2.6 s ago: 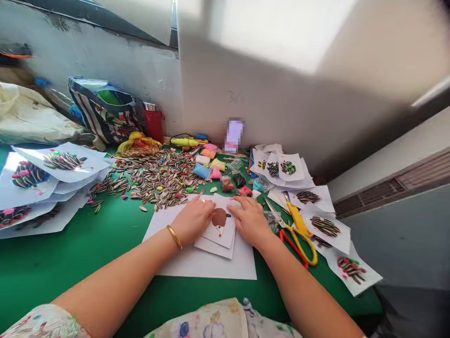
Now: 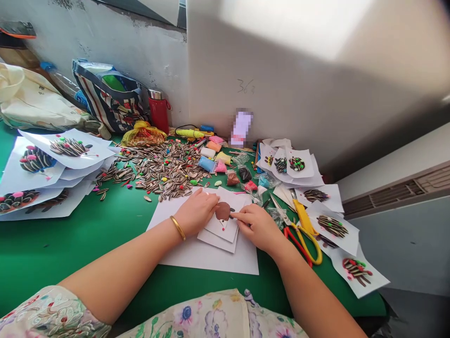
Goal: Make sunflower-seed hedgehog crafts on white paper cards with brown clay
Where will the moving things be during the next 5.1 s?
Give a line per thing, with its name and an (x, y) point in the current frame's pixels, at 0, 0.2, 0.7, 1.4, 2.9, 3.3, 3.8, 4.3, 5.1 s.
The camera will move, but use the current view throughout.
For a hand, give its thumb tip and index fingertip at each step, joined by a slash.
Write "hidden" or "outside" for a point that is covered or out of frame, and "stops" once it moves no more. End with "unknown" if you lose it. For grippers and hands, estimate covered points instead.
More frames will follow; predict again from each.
pink clay sculpting tool: hidden hidden hidden hidden hidden (234, 197) (235, 201) (237, 205) (236, 207)
left hand: (216, 206)/(220, 203) (216, 206)/(221, 203) (216, 206)/(221, 204) (216, 205)/(220, 206) (213, 205)/(224, 199) (213, 207)/(218, 214) (224, 222)/(230, 214) (226, 225)/(233, 212) (228, 226)/(234, 210)
right hand: (238, 220)/(229, 216) (239, 220)/(229, 217) (238, 220)/(229, 215) (240, 218)/(231, 212) (239, 193)/(237, 193) (248, 191)/(246, 189) (240, 193)/(240, 195) (245, 208)/(239, 206) (245, 208)/(238, 208)

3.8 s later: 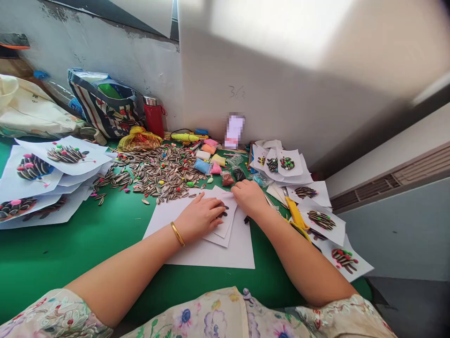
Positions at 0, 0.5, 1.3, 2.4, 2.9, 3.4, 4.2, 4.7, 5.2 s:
pink clay sculpting tool: (231, 201) (232, 205) (231, 207) (232, 210) (233, 211) (232, 213) (231, 218) (229, 217) (234, 215)
left hand: (221, 221)/(226, 213) (223, 224)/(229, 211) (225, 225)/(230, 210) (230, 224)/(229, 208) (227, 227)/(227, 216) stops
right hand: (235, 193)/(235, 195) (240, 207)/(234, 205) (240, 207)/(234, 207) (239, 210)/(235, 213) (240, 212)/(235, 213) (238, 212)/(233, 214) (240, 219)/(235, 220) (238, 217)/(235, 219) (244, 216)/(237, 217)

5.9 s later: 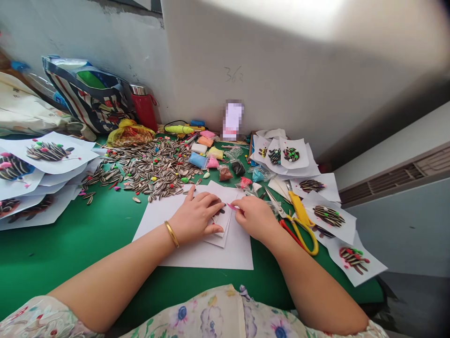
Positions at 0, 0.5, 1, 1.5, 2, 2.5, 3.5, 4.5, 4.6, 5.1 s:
blank white card: (216, 239) (216, 239) (216, 239) (216, 239) (216, 239) (216, 239) (216, 239) (216, 239) (216, 239) (207, 235)
right hand: (238, 209)/(230, 206) (243, 205)/(239, 206) (235, 205)/(234, 208) (237, 204)/(234, 207) (237, 204)/(235, 207) (237, 204)/(235, 208) (234, 212)/(232, 215) (236, 208)/(233, 211) (240, 204)/(235, 204) (245, 201)/(236, 191)

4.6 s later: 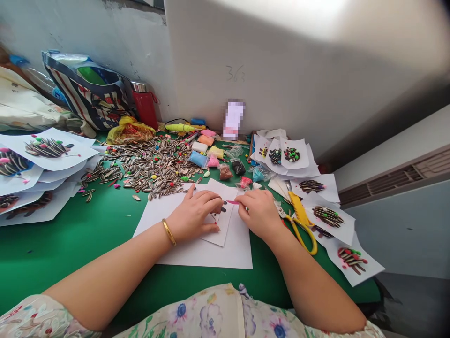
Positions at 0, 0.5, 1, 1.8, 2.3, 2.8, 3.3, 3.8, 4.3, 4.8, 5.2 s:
white card with brown clay hedgehog: (220, 213) (218, 209) (212, 209) (210, 208) (210, 208) (210, 208) (210, 208) (206, 210) (209, 218) stops
blank white card: (216, 238) (206, 234) stops
pink clay sculpting tool: (233, 202) hidden hidden hidden hidden (240, 193) stops
left hand: (218, 226)/(224, 210) (208, 223)/(215, 191) (201, 206)/(204, 194) (201, 211)/(204, 195) (205, 223)/(212, 206) (205, 224)/(212, 207) (206, 224)/(212, 206) (207, 213)/(210, 197) (177, 176)/(171, 170) (159, 155)/(156, 158) (162, 160)/(159, 160)
right hand: (240, 203)/(235, 204) (245, 200)/(236, 190) (235, 212)/(225, 207) (235, 210)/(225, 207) (229, 215)/(215, 211) (217, 224)/(205, 221) (219, 223)/(204, 215) (228, 208)/(217, 193) stops

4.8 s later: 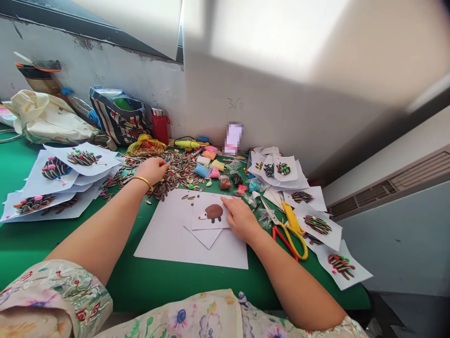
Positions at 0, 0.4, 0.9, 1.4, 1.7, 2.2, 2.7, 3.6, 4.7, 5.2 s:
handful of sunflower seeds: hidden hidden hidden hidden hidden hidden hidden (173, 166) (163, 175) (167, 183)
left hand: (170, 166)/(168, 169) (173, 170)/(170, 170) (206, 195)/(208, 184) (220, 218)/(226, 200) (221, 209)/(220, 206) (210, 200)/(212, 199) (199, 195)/(202, 196) (180, 168)/(177, 170) (166, 168)/(165, 166) (170, 173)/(169, 174)
right hand: (230, 212)/(221, 199) (229, 212)/(220, 199) (223, 212)/(216, 199) (218, 216)/(214, 216) (219, 214)/(215, 213) (226, 215)/(221, 217) (275, 185)/(272, 183) (246, 191)/(244, 190) (238, 197)/(235, 194) (234, 201)/(230, 198)

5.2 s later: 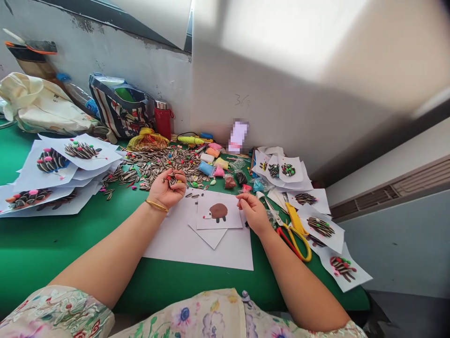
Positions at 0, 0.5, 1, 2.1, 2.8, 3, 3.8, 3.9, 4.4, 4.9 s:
handful of sunflower seeds: (172, 180) (175, 184) (169, 181) (176, 184) (173, 182) (173, 182) (178, 184) (179, 186) (191, 193) (195, 197)
left hand: (175, 170)/(174, 171) (181, 173)/(178, 173) (173, 171)/(170, 172) (176, 175)/(177, 173) (169, 173)/(170, 170) (170, 173)/(171, 170) (177, 175)/(179, 171) (177, 176)/(180, 172) (190, 182)/(195, 176) (195, 185)/(203, 179)
right hand: (240, 200)/(236, 198) (234, 204)/(228, 202) (203, 188)/(206, 190) (195, 192)/(195, 193) (201, 177)/(197, 178) (201, 176)/(200, 173) (183, 170)/(178, 172) (180, 176)/(174, 179) (205, 186)/(198, 185) (210, 186)/(205, 189)

